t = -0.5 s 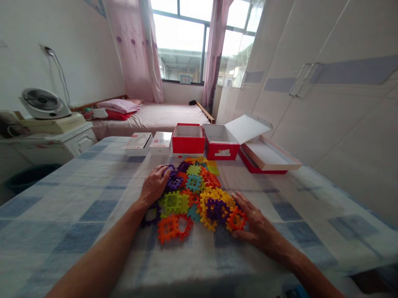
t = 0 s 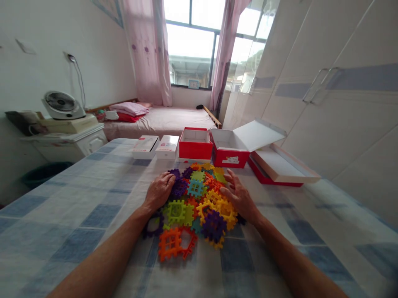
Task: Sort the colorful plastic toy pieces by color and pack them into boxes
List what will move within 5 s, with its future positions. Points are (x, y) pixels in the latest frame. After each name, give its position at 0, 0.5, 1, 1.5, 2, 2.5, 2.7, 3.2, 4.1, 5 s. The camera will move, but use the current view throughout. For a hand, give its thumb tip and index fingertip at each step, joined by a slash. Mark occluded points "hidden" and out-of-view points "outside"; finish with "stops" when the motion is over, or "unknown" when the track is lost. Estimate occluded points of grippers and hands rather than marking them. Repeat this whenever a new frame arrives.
yellow toy piece: hidden (231, 216) (233, 211) (237, 210) (231, 212) (300, 199) (296, 197) (299, 202) stops
bunch of yellow frame toy pieces: (210, 205) (210, 205) (210, 205) (210, 205) (210, 205) (210, 205) (210, 205) (211, 210) (213, 215) (222, 222)
right hand: (224, 188)/(227, 171) (233, 200)/(231, 195) (230, 214)/(227, 198) (235, 211)/(229, 196) (242, 212)/(226, 195) (293, 198)/(300, 189) (280, 192)/(283, 184) (215, 205)/(221, 192) (220, 208)/(220, 201) (223, 224)/(218, 209)

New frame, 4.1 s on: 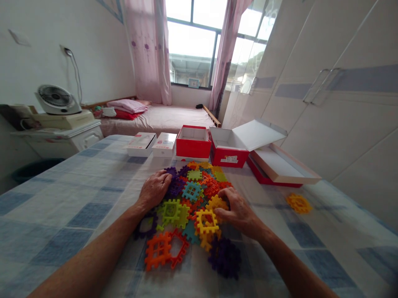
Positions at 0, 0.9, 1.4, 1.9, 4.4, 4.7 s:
bunch of yellow frame toy pieces: (210, 216) (217, 224) (234, 215) hidden (295, 202) (295, 202)
bunch of small yellow toy pieces: hidden hidden (198, 165) (198, 165) (198, 165) (213, 170)
right hand: (217, 209)/(218, 201) (219, 225)/(215, 209) (230, 211)/(225, 206) unknown

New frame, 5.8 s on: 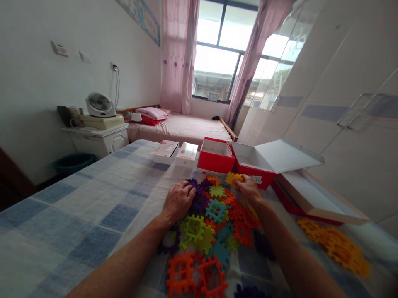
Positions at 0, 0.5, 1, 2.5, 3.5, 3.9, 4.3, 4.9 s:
bunch of small yellow toy pieces: (233, 179) (215, 177) (215, 177) (320, 235) (312, 237) stops
teal lattice toy piece: (217, 212) (217, 212) (217, 212) (217, 212) (241, 247) (243, 252) stops
bunch of orange toy pieces: hidden hidden hidden hidden (236, 211) (234, 207) (250, 201) (236, 209)
left hand: (194, 189)/(194, 191) (194, 189)/(194, 191) (194, 189)/(195, 190) (193, 190)/(194, 190) (196, 188)/(197, 192) (195, 186)/(197, 188) (213, 209)/(215, 197) (212, 212)/(214, 197)
right hand: (233, 181)/(233, 179) (220, 179)/(218, 177) (216, 179)/(216, 179) (331, 224)/(331, 218) (238, 241)/(236, 232) (229, 212)/(228, 196) (249, 204)/(248, 192) (233, 218)/(232, 197)

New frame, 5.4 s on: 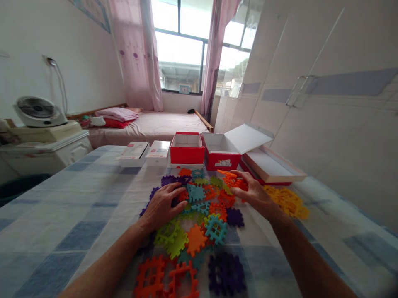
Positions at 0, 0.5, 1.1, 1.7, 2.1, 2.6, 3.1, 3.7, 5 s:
bunch of orange toy pieces: (235, 181) (324, 197) (321, 205) stops
small yellow toy piece: hidden hidden hidden hidden hidden (223, 185) (262, 193) hidden hidden
bunch of orange toy pieces: (223, 199) (223, 199) (223, 199) (223, 199) (223, 199) (223, 199) (223, 199) (224, 199) (211, 196)
right hand: (234, 188)/(232, 172) (313, 197)/(323, 194) (230, 196)/(225, 189) (227, 192)/(223, 191) (218, 188)/(221, 192) (228, 183)/(227, 184) (254, 189)/(252, 186) (228, 193)/(226, 196) (211, 200)/(208, 188)

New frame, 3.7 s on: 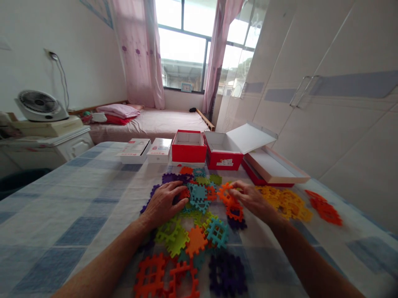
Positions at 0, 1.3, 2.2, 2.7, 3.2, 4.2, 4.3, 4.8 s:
bunch of orange toy pieces: (229, 199) (214, 195) (239, 188) (285, 199) (325, 209) stops
bunch of small orange toy pieces: hidden hidden hidden hidden (183, 194) (183, 194) (193, 182) (197, 204)
left hand: (187, 199)/(188, 188) (186, 199)/(189, 188) (187, 199)/(188, 188) (188, 199)/(188, 189) (186, 199)/(188, 189) (174, 182)/(181, 183) (174, 183)/(180, 190) (168, 180)/(174, 189)
right hand: (229, 193)/(228, 196) (212, 199)/(209, 187) (233, 190)/(231, 180) unknown

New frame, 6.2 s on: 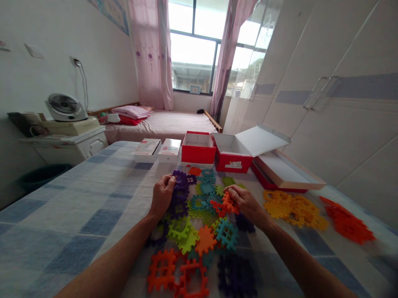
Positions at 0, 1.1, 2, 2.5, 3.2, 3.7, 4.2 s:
bunch of small orange toy pieces: (225, 204) (226, 202) (193, 169) (231, 172) (330, 205) (320, 205) (320, 205)
right hand: (230, 190)/(224, 195) (230, 205)/(230, 204) (191, 169)/(194, 169) (230, 172)/(227, 171) (329, 200)/(330, 201) (243, 241)/(232, 213) (227, 245)/(214, 216)

